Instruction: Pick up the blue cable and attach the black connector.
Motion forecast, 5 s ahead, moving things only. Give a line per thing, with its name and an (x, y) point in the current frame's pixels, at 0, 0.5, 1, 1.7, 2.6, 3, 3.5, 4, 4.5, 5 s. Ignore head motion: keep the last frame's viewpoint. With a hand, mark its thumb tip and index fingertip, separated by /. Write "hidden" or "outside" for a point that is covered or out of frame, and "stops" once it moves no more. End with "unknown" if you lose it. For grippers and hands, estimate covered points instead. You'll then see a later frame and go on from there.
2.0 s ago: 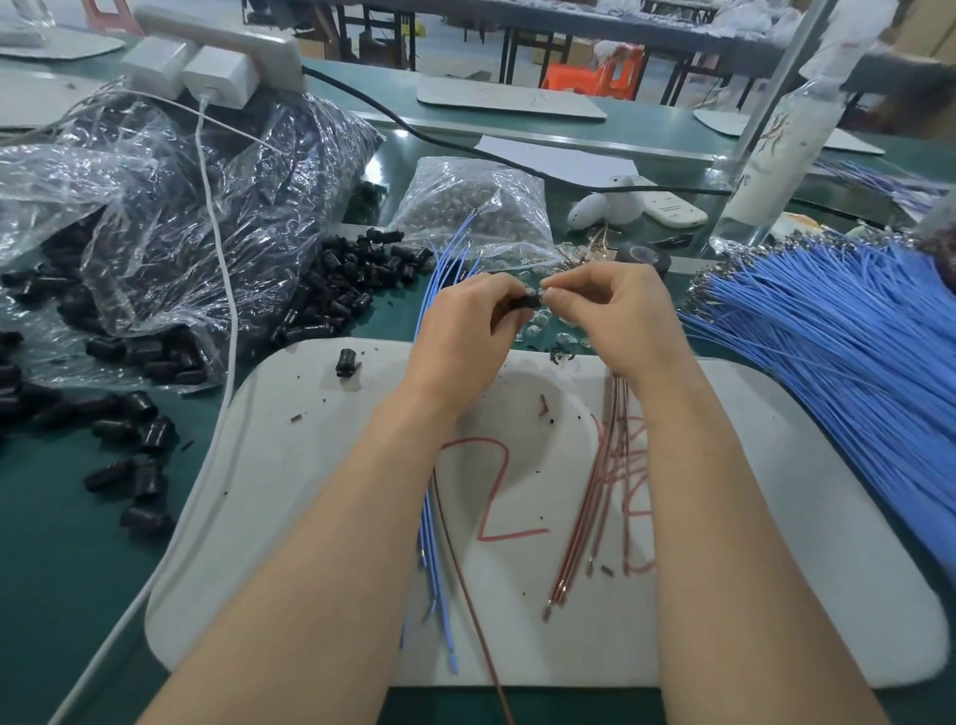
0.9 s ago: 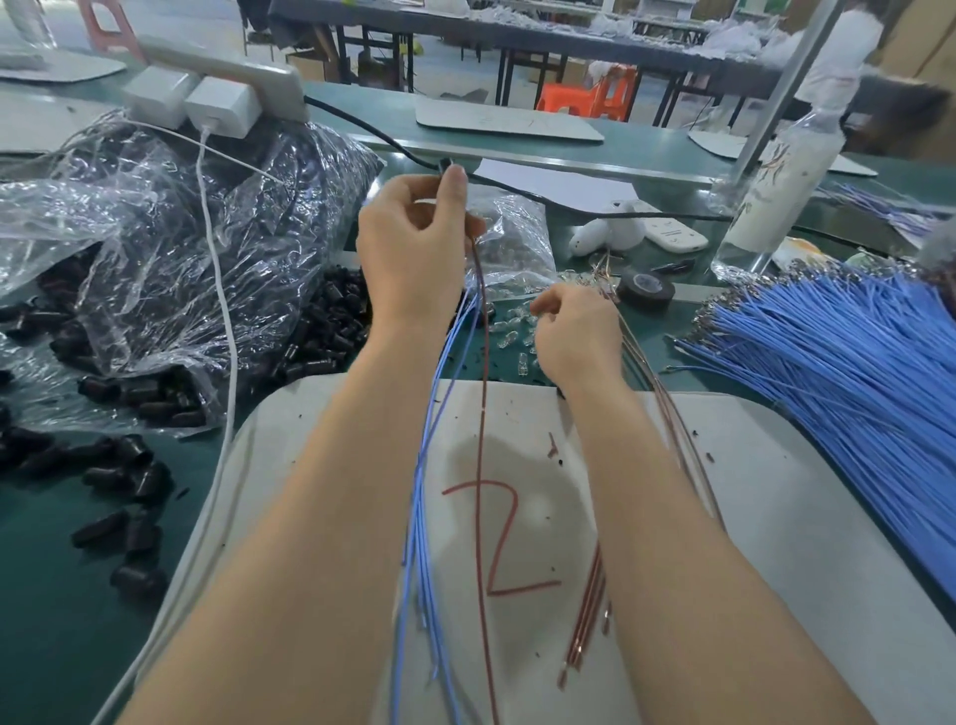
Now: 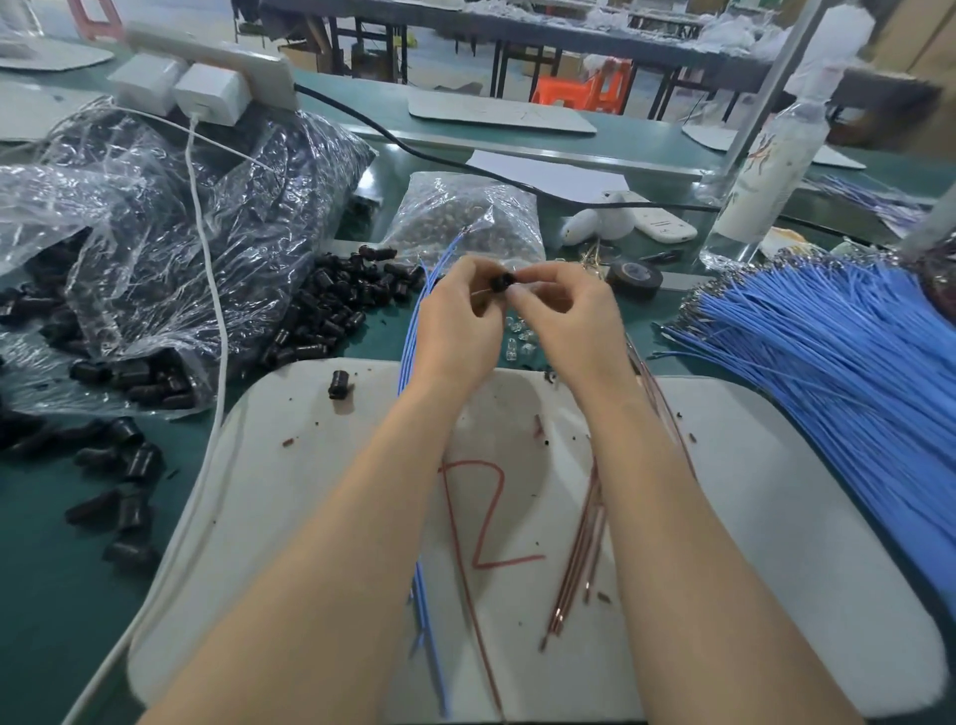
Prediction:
black connector: (502, 281) (488, 299) (479, 301) (491, 307) (520, 320) (527, 310) (520, 310) stops
brown cable: (456, 538) (437, 589) (436, 586) (441, 593) (428, 613) (425, 562) (421, 574) (422, 566) (420, 574) (421, 575)
blue cable: hidden hidden hidden hidden hidden (388, 388) (358, 401) (358, 401) (354, 401) (343, 407)
left hand: (494, 297)/(508, 274) (480, 325)/(496, 312) (474, 315)/(485, 306) (480, 313)/(485, 311) (513, 327)/(521, 316) (526, 315)/(527, 309) (516, 316)/(516, 316) (513, 319)/(515, 311) (517, 320)/(520, 319) (516, 316)/(509, 322)
right hand: (510, 291)/(510, 276) (481, 301)/(494, 292) (479, 306)/(485, 296) (510, 301)/(500, 296) (534, 315)/(527, 307) (539, 298)/(530, 289) (528, 299)/(527, 302) (541, 292)/(520, 303) (522, 301)/(519, 311) (527, 295)/(522, 308)

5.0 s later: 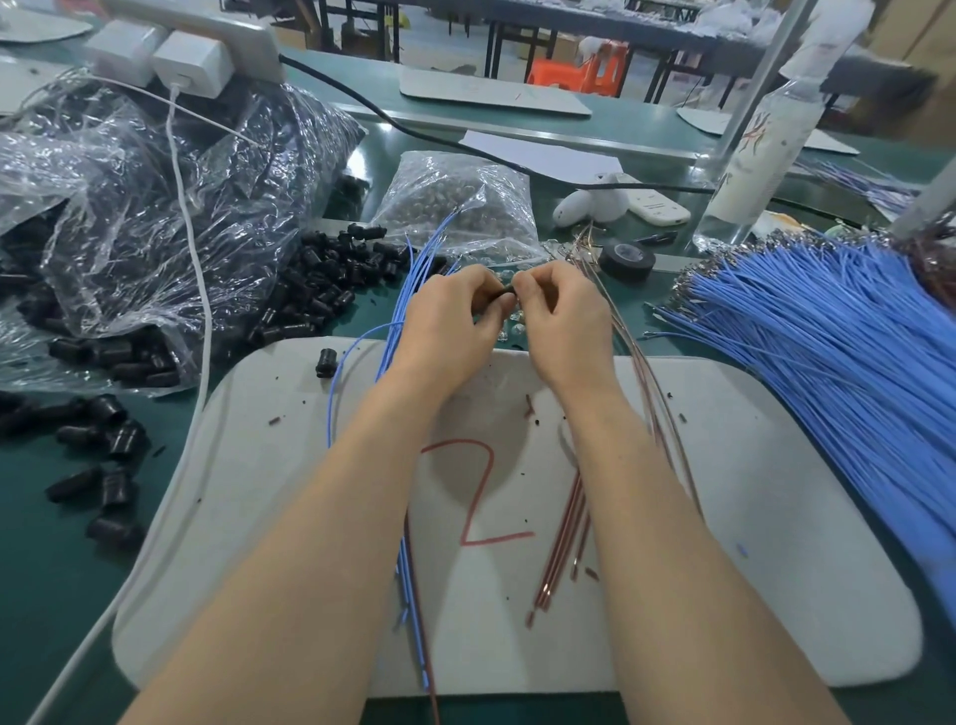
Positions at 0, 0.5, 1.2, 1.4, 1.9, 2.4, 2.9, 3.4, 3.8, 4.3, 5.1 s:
black connector: (506, 292) (526, 284) (519, 292) (498, 278) (478, 278) (484, 269) (485, 268) (489, 276) (505, 275) (510, 285) outside
brown cable: (412, 553) (416, 502) (419, 512) (413, 509) (422, 523) (417, 521) (415, 521) (415, 529) (411, 552) (412, 571) (555, 471)
blue cable: (333, 386) (330, 390) (326, 397) (318, 397) (357, 383) (353, 381) (353, 381) (340, 400) (334, 408) (323, 419) hidden
left hand: (508, 294)/(501, 300) (527, 288)/(518, 296) (526, 296)/(517, 301) (501, 287)/(498, 286) (471, 293)/(487, 270) (480, 283)/(492, 266) (475, 284)/(494, 263) (476, 289)/(500, 266) (493, 283)/(504, 263) (502, 289)/(510, 271) (536, 26)/(543, 26)
right hand: (519, 272)/(514, 285) (535, 264)/(523, 287) (564, 252)/(547, 274) (595, 254)/(578, 271) (529, 290)/(516, 279) (500, 320)/(505, 307) (516, 253)/(514, 242) (515, 257)/(512, 255) (524, 264)/(520, 262) (520, 277)/(518, 275) (553, 194)/(505, 222)

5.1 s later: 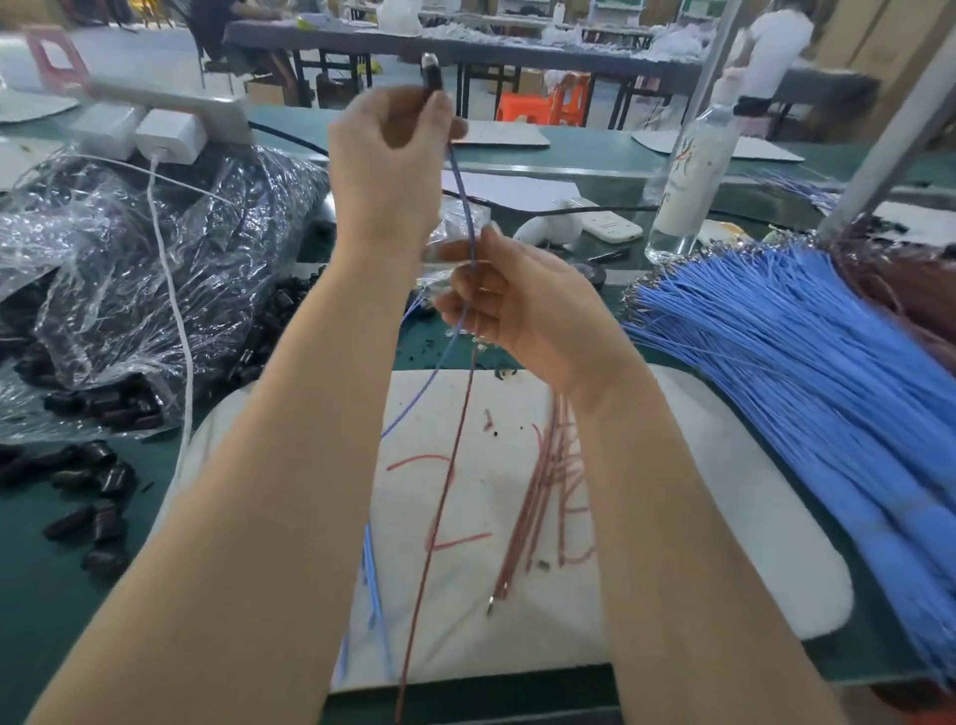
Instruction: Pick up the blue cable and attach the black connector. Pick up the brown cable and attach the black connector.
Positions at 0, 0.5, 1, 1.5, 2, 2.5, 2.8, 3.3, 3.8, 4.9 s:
brown cable: (453, 456) (563, 460) (640, 462) (696, 464) stops
blue cable: (445, 356) (838, 479) (808, 476) (712, 457) stops
black connector: hidden hidden hidden hidden hidden hidden hidden (369, 281) (435, 282) (439, 306)
blue cable: hidden hidden hidden hidden hidden hidden hidden hidden (467, 370) (556, 268)
small bunch of blue cables: (370, 576) (370, 576) (370, 576) (370, 576) (370, 576) (370, 576) (351, 430) (408, 401) (419, 434) (419, 434)
left hand: (447, 101)/(454, 100) (646, 263)/(654, 257) (621, 303)/(637, 297) (327, 278)/(337, 259) (207, 269)/(209, 245) (371, 298)/(381, 284) (339, 289)/(344, 307) (372, 274)/(369, 283) (449, 293)/(447, 289) (449, 314)/(444, 314)
right hand: (481, 232)/(440, 259) (720, 349)/(710, 365) (623, 325)/(631, 323) (359, 336)/(360, 309) (301, 323)/(270, 291) (360, 272)/(372, 278) (359, 338)/(400, 340) (408, 322)/(422, 307) (531, 273)/(532, 272) (485, 291)/(474, 300)

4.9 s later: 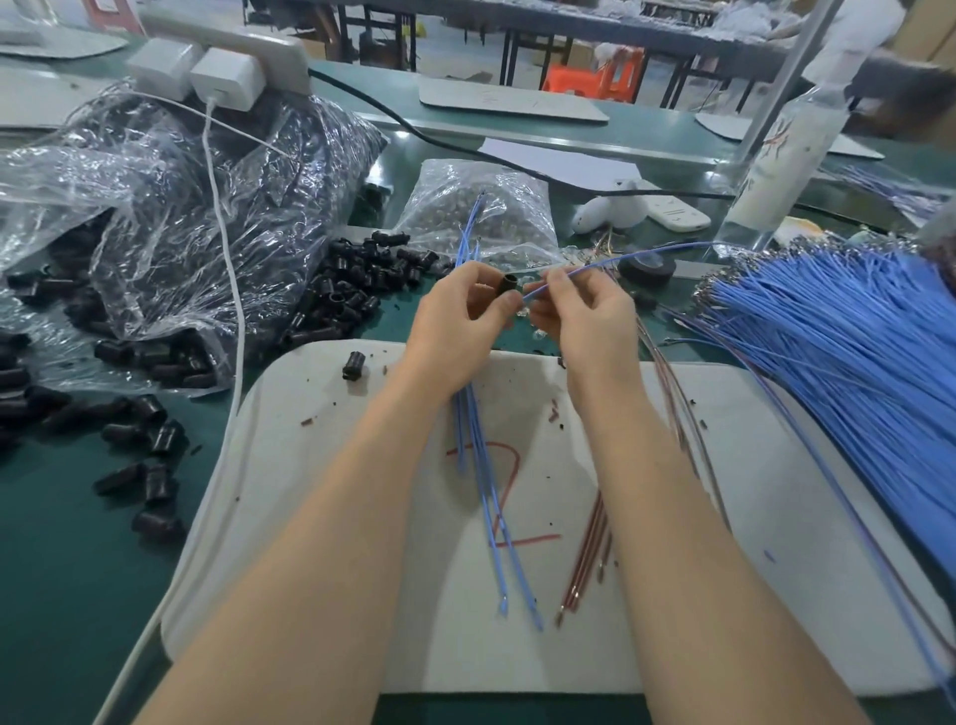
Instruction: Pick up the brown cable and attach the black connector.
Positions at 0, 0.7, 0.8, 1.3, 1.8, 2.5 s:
black connector: (506, 284) (481, 285) (486, 285) (493, 287) (506, 290) (543, 308)
blue cable: (642, 253) (644, 238) (644, 240) (650, 245) (648, 243) (662, 239)
left hand: (515, 294)/(511, 292) (480, 293)/(489, 279) (490, 294)/(491, 285) (490, 297)/(499, 284) (493, 295)/(509, 271) (541, 322)/(549, 310)
right hand: (557, 271)/(546, 281) (600, 239)/(579, 247) (610, 239)/(589, 247) (618, 248)/(603, 249) (614, 247)/(598, 250) (568, 260)/(562, 275)

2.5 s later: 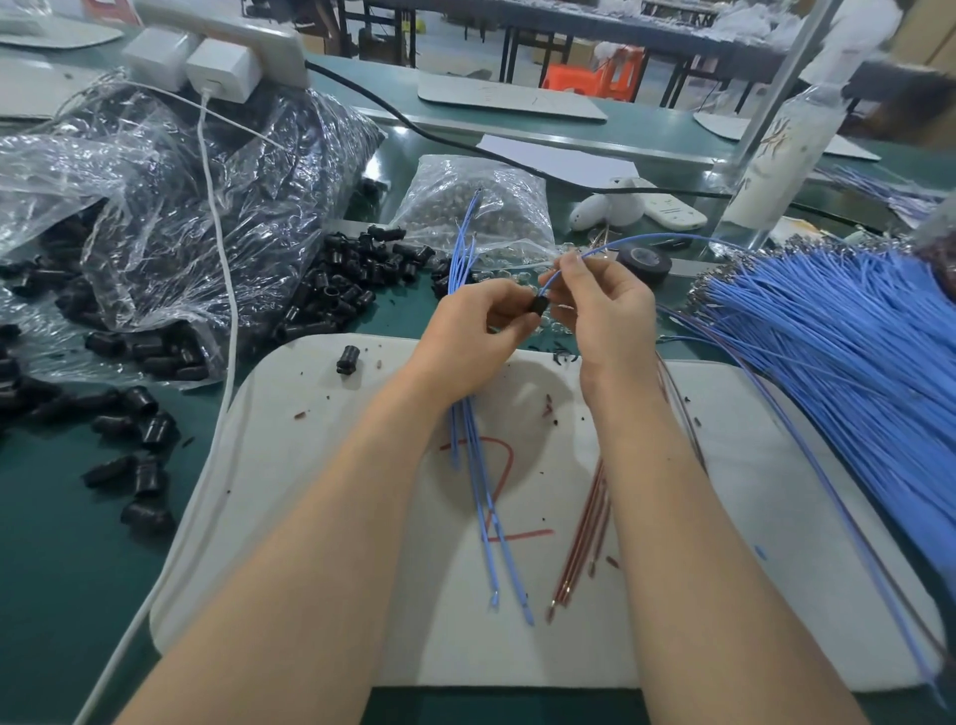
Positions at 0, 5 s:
black connector: (538, 303) (473, 260)
blue cable: (657, 235) (519, 495)
left hand: (535, 317)/(544, 305) (472, 271)/(480, 268)
right hand: (563, 255)/(557, 270) (483, 307)/(477, 319)

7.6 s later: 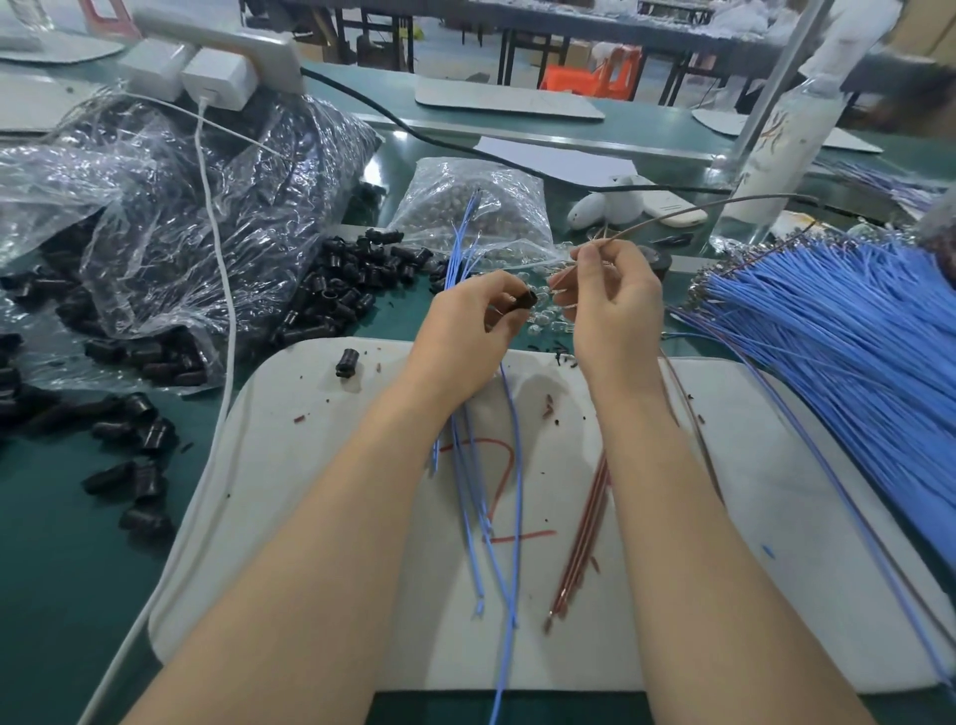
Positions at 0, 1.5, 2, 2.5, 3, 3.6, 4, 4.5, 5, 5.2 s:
black connector: (524, 299) (473, 258) (478, 258) (485, 258) (469, 251) (448, 247) (481, 261) (490, 269) (513, 280) (536, 289)
blue cable: (518, 501) (473, 489) (481, 488) (489, 487) (497, 496) (509, 510) (509, 484) (518, 481) (529, 491) (527, 495)
brown cable: (702, 205) hidden (418, 499) (486, 509) (488, 511) (496, 488) (498, 484) (513, 488) (510, 499) (512, 502)
left hand: (520, 309)/(528, 296) (474, 264)/(487, 274) unknown
right hand: (588, 245)/(571, 257) (475, 294)/(478, 267) (464, 257)/(460, 269) (487, 309)/(486, 319) (482, 324)/(476, 336) (472, 328)/(476, 355) (533, 298)/(529, 291) (512, 292)/(529, 279) (512, 269)/(509, 273) (544, 259)/(530, 284)

